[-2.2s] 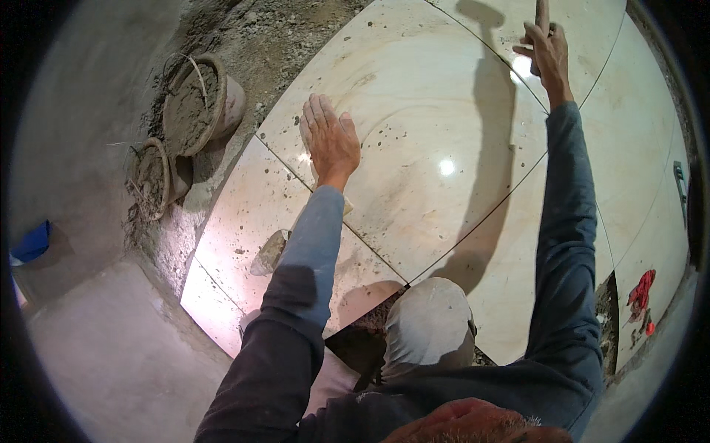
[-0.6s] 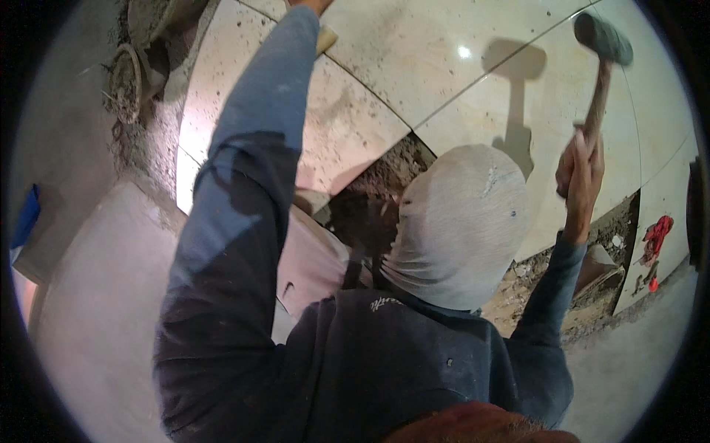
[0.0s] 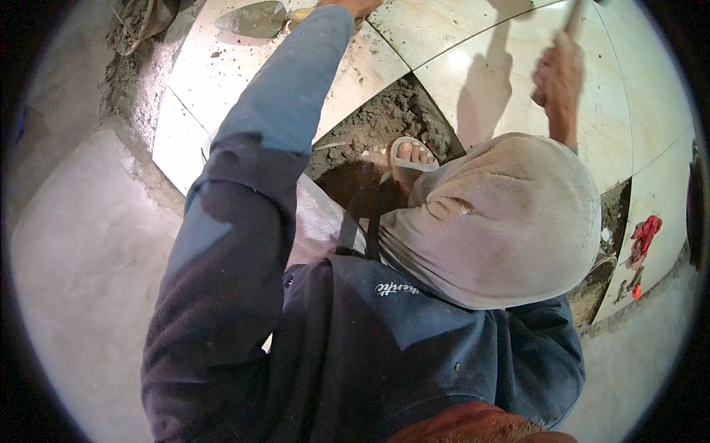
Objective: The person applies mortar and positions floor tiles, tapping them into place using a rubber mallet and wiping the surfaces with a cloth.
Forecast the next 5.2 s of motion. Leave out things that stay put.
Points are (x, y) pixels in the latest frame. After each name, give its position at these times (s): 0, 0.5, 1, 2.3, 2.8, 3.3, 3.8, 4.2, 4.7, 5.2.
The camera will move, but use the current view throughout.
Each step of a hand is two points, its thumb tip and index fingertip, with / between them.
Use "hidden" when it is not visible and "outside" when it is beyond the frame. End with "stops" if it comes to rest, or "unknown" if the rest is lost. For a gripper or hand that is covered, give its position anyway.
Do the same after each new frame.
rubber mallet with wooden handle: (577, 11) (532, 69) (475, 55) (642, 254) (654, 177) (650, 248) (664, 176) (564, 0) (205, 122) (168, 345)
pointed trowel with wooden handle: (270, 18) (270, 18) (270, 18) (135, 96) (202, 40) (123, 153) (162, 67) (327, 22) (242, 42) (135, 303)
red and striped cloth bundle: (643, 238) (643, 238) (643, 238) (643, 238) (643, 238) (647, 230) (658, 171) outside outside outside
left hand: outside (387, 27)/outside (355, 105)/(354, 91) (129, 101)/(134, 98) (156, 76)/(163, 66) (122, 147)/(130, 147) (153, 91)/(160, 89) (274, 63)/(274, 43) (230, 117)/(250, 111) (164, 332)/(163, 322)
right hand: (557, 43)/(550, 52) (519, 119)/(510, 115) (458, 142)/(453, 131) (637, 247)/(644, 252) (642, 197)/(641, 191) (643, 253)/(650, 257) (646, 193)/(649, 185) (555, 54)/(561, 34) (424, 25)/(423, 0) outside

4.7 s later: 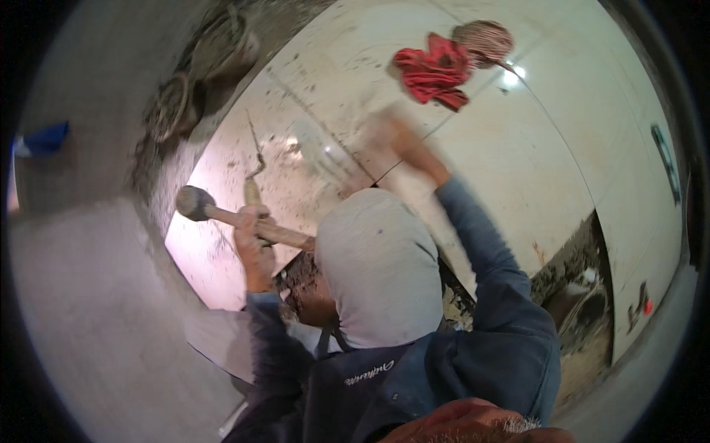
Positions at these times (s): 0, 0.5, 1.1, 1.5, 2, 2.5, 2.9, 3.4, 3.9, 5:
rubber mallet with wooden handle: (225, 216) (159, 399) (199, 441) (180, 420) (149, 355) (151, 351) (154, 338) (171, 383) (172, 395) (190, 298)
pointed trowel with wooden handle: (259, 164) (136, 348) (161, 402) (150, 381) (129, 311) (138, 314) (142, 308) (142, 363) (160, 357) (162, 349)
red and striped cloth bundle: (449, 64) (331, 79) (247, 136) (388, 201) (416, 115) (230, 227) (236, 228) (348, 91) (211, 167) (287, 219)
left hand: (244, 216)/(258, 214) (158, 386)/(158, 379) (192, 440)/(190, 434) (174, 414)/(174, 410) (136, 353)/(139, 345) (140, 345)/(142, 336) (151, 329)/(145, 325) (164, 381)/(163, 372) (179, 390)/(185, 387) (172, 288)/(173, 289)
right hand: (380, 144)/(378, 124) (320, 74)/(322, 53) (267, 88)/(262, 81) (411, 190)/(397, 178) (409, 123)/(420, 112) (247, 240)/(239, 225) (262, 233)/(253, 217) (341, 87)/(358, 60) (216, 165)/(205, 146) (310, 195)/(305, 180)

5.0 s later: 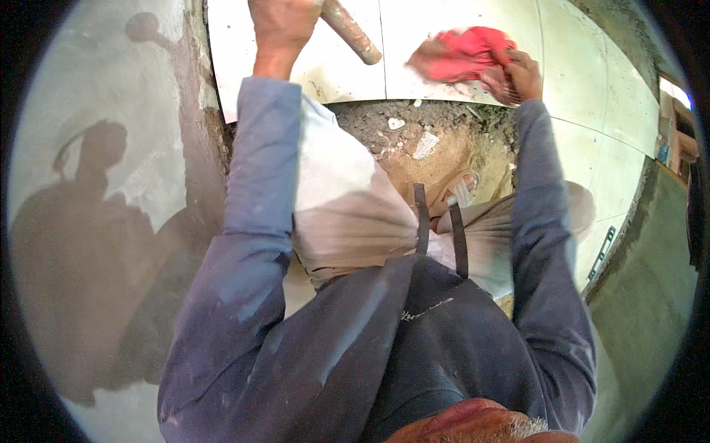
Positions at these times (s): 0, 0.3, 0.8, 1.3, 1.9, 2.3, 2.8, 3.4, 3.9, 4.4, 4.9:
rubber mallet with wooden handle: (338, 20) (198, 111) (181, 126) (192, 60) (190, 57) (226, 11) (176, 50) (167, 79) (304, 77) outside outside
pointed trowel with wooden handle: (208, 46) (218, 34) outside outside outside outside outside (225, 5) outside outside outside
red and striped cloth bundle: (468, 58) (475, 42) (326, 53) outside (441, 3) (322, 34) outside (387, 52) (448, 31) (457, 24) (466, 17)
left hand: outside (231, 91)/(230, 84) (232, 84)/(226, 81) (233, 57)/(228, 54) (240, 63)/(241, 59) (265, 48)/(273, 29) (238, 86)/(223, 89) (233, 62)/(246, 46) (354, 50)/(355, 49) (498, 71)/(439, 55) outside
right hand: (506, 66)/(505, 53) (447, 59)/(455, 51) (380, 42)/(378, 36) outside outside (336, 61)/(333, 40) outside (384, 88)/(389, 70) (462, 47)/(473, 27) (486, 74)/(451, 55) (484, 39)/(480, 47)

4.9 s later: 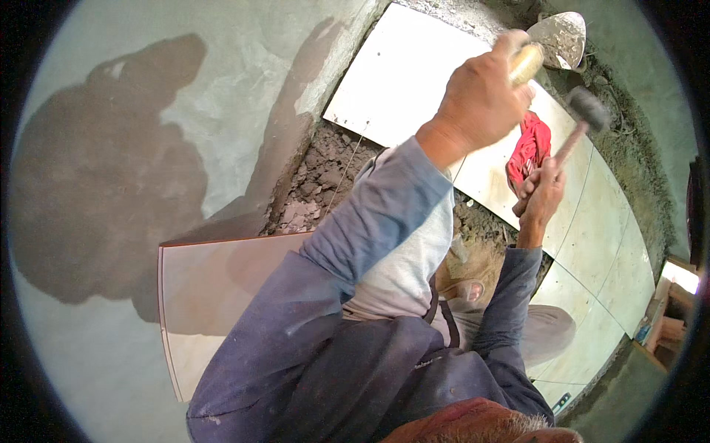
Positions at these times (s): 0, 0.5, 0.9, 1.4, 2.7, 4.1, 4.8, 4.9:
rubber mallet with wooden handle: (578, 133) (525, 157) (525, 149) stops
pointed trowel with wooden handle: (544, 53) (458, 122) (469, 125) (484, 103) (382, 37) (400, 30) (382, 45) (399, 33)
left hand: (532, 87)/(517, 48) (436, 141)/(431, 138) (438, 143)/(438, 142) (386, 115)/(379, 94) (380, 117)/(375, 98) stops
right hand: (551, 161)/(545, 167) (512, 179)/(510, 186) (488, 153)/(480, 160) (478, 118)/(479, 121) (378, 44)/(385, 54) (407, 36)/(404, 48) (389, 50)/(385, 61) (398, 42)/(396, 54)

